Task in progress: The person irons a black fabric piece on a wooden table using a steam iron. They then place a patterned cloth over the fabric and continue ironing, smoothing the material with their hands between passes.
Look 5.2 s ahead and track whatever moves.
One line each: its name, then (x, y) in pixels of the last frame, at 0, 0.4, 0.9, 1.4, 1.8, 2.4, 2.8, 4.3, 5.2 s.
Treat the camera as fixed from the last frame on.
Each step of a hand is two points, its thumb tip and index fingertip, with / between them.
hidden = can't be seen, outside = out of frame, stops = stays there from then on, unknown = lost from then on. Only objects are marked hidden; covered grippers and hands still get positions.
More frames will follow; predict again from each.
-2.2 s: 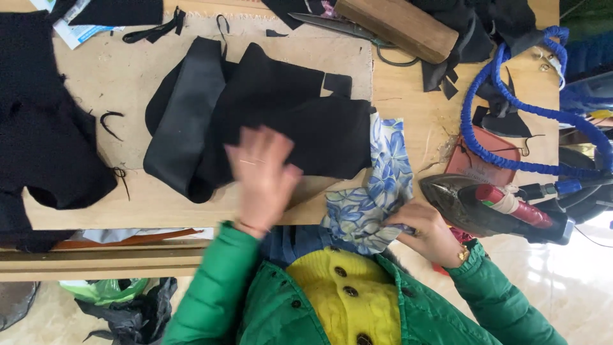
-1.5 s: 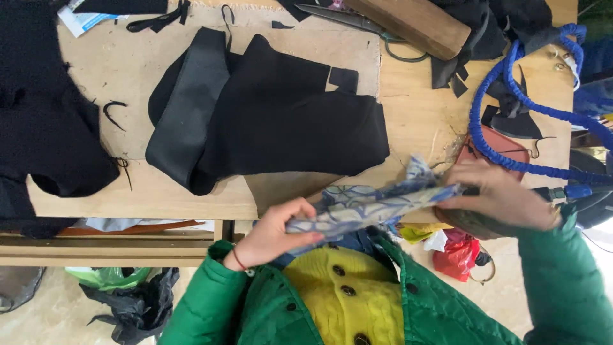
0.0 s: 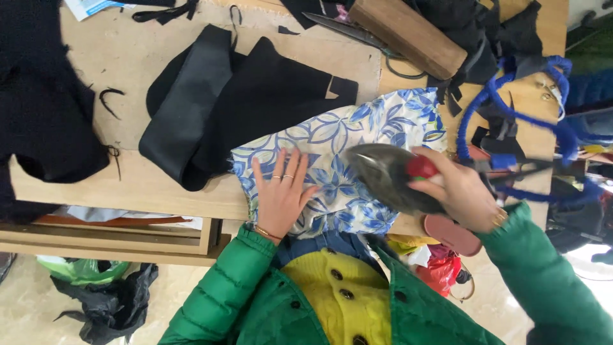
blue and white floral cloth: (335, 168) (333, 190) (331, 187) (330, 188) (329, 188) (328, 188) (327, 189) (321, 189) (321, 188)
steam iron with red handle: (407, 178) (337, 154) (331, 152) stops
left hand: (320, 185)/(307, 154) (282, 177)/(266, 153) (278, 174)/(263, 152) (269, 172)/(262, 152) (268, 172)/(260, 152) (267, 174)/(260, 154) (265, 176)/(258, 157) (254, 174)/(247, 158) (253, 174)/(246, 157)
right hand: (411, 187)/(412, 152) (326, 157)/(337, 138) (323, 163)/(328, 133) (323, 167)/(327, 133) (324, 165)/(328, 135) (325, 165)/(331, 134) (325, 165)/(330, 136) (325, 159)/(336, 140) (324, 160)/(337, 139)

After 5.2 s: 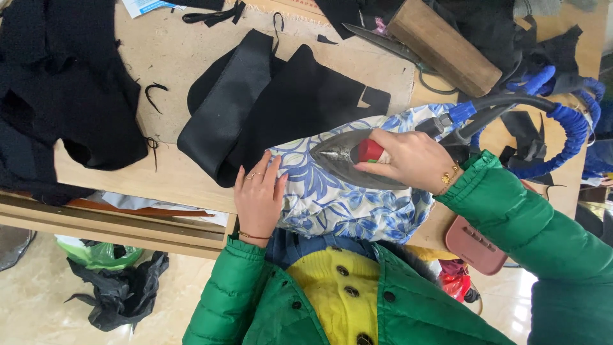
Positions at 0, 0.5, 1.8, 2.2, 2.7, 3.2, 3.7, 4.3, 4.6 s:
blue and white floral cloth: (351, 195) (351, 195) (347, 198) (345, 198) (351, 195) (370, 177) (420, 175) (416, 176) (416, 183)
steam iron with red handle: (372, 160) (371, 162) (355, 169) (345, 172) (381, 182) (487, 232) (512, 238) (531, 241) (531, 241)
black fabric piece with satin band: (273, 105) (273, 105) (273, 105) (273, 105) (273, 105) (273, 105) (273, 105) (273, 105) (294, 126)
left hand: (286, 176)/(280, 158) (285, 175)/(277, 155) (273, 170)/(266, 148) (271, 168)/(266, 147) (278, 168)/(270, 149) (288, 156)/(281, 147) (436, 238)/(436, 233) (365, 181)/(365, 147) (343, 199)/(347, 166)
right hand: (360, 167)/(374, 148) (362, 167)/(374, 147) (346, 179)/(360, 155) (337, 185)/(350, 153) (372, 190)/(383, 166) (475, 231)/(476, 214) (482, 241)/(499, 217) (383, 230)/(384, 206) (400, 235)/(396, 229)

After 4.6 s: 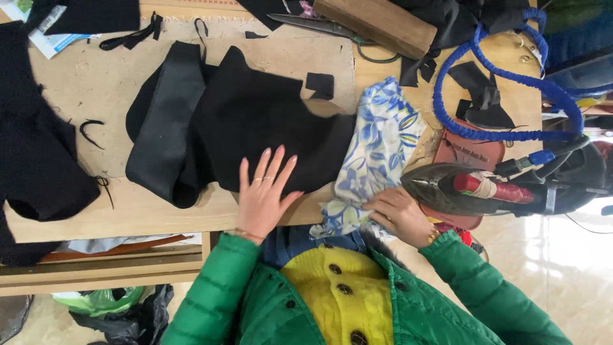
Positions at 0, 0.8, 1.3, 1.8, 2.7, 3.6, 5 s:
blue and white floral cloth: (372, 158) (374, 162) (370, 168) (369, 183) (357, 210) (332, 164) (315, 172)
steam iron with red handle: (474, 190) (474, 190) (474, 190) (474, 190) (474, 190) (474, 190) (347, 142)
black fabric piece with satin band: (244, 129) (243, 130) (244, 130) (210, 124) stops
left hand: (302, 192)/(297, 158) (335, 170)/(333, 133) (319, 196)/(320, 161) (319, 207)/(316, 184) (354, 212)/(341, 192) (289, 180)/(280, 172) (302, 194)/(287, 169)
right hand: (367, 213)/(362, 208) (338, 182)/(343, 148) (359, 173)/(372, 146) (391, 182)/(388, 170) (377, 201)/(371, 203) (383, 110)/(382, 80) (360, 149)/(359, 125)

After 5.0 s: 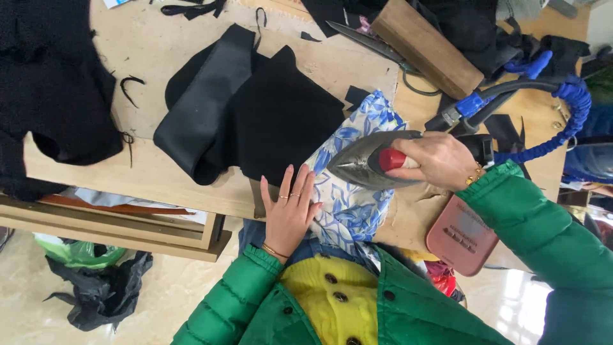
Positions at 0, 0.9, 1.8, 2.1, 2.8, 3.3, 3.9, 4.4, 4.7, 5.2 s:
steam iron with red handle: (393, 163) (372, 165) (369, 169) (370, 172) (383, 175) (360, 181) (360, 182) (363, 182) (373, 178) (392, 166)
left hand: (323, 201)/(314, 173) (303, 141)/(306, 116) (290, 183)/(289, 172) (309, 201)/(298, 195) (294, 196)/(285, 192) (288, 196)/(286, 190) (292, 197)/(290, 188) (299, 198)/(291, 188) stops
right hand: (390, 172)/(395, 149) (365, 190)/(372, 164) (366, 194)/(372, 163) (364, 189)/(372, 164) (380, 186)/(383, 157) (359, 190)/(367, 168) (360, 191)/(369, 169) (361, 191)/(372, 170) (369, 185)/(381, 163) (391, 164)/(403, 147)

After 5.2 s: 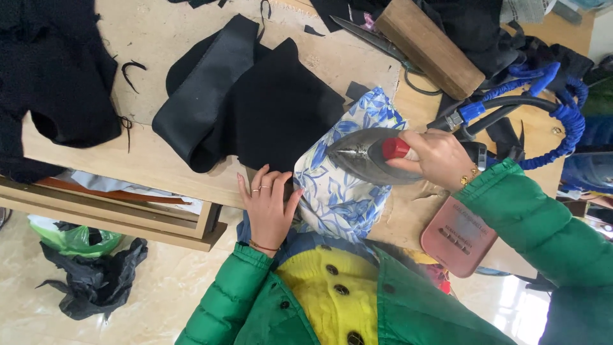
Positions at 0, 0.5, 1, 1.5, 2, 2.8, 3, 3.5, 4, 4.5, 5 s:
blue and white floral cloth: (345, 172) (345, 172) (345, 172) (380, 163) (450, 59) (396, 24) stops
steam iron with red handle: (391, 156) (404, 152) (438, 164) (485, 227) (498, 235) (514, 237) stops
black fabric piece with satin band: (249, 100) (249, 100) (249, 100) (249, 100) (249, 100) (249, 100) (249, 100) (249, 100) (285, 113) (285, 117) (303, 120)
left hand: (301, 189)/(290, 175) (304, 188)/(292, 175) (308, 182)/(295, 170) (372, 185)/(366, 189) (401, 32)/outside (321, 192)/(312, 155) (316, 195)/(313, 162) (307, 190)/(319, 174) (344, 191)/(351, 185) (356, 178)/(355, 158) (323, 114)/(320, 86)
right hand: (390, 159)/(403, 142) (407, 142)/(416, 126) (441, 149)/(447, 139) (494, 214)/(497, 212) (503, 218)/(506, 211) (408, 99)/(416, 82) (421, 77)/(442, 52) (395, 83)/(413, 70) (407, 142)/(408, 138) (394, 127)/(392, 120) (382, 125)/(384, 133)

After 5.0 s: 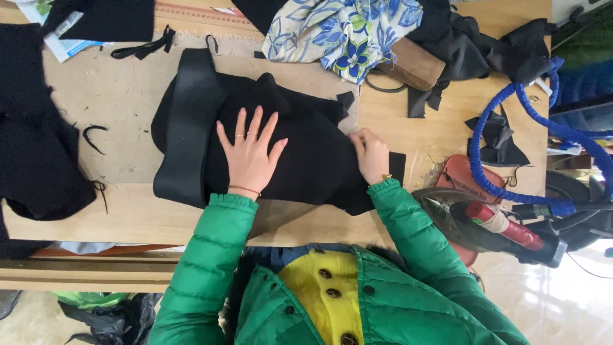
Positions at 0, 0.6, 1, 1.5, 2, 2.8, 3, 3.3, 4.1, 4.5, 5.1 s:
steam iron with red handle: (487, 225) (487, 225) (487, 225) (483, 216) (477, 216) (364, 134) (355, 130) (378, 144) (367, 134) (397, 149) (353, 134)
left hand: (285, 140)/(275, 113) (291, 142)/(279, 111) (325, 166)/(325, 128) (316, 149)/(315, 123) (315, 115)/(323, 118) (307, 114)/(311, 122) (307, 110)/(309, 123) (314, 113)/(312, 125) (310, 99)/(309, 122) (309, 97)/(309, 121) (308, 93)/(307, 123)
right hand: (351, 134)/(355, 141) (347, 147)/(332, 127) (348, 138)/(330, 122) (443, 198)/(458, 167) (472, 227)/(482, 204) (360, 133)/(371, 118) (350, 129)/(362, 114) (378, 140)/(388, 128) (368, 127)/(376, 118) (404, 124)/(409, 125) (349, 130)/(362, 116)

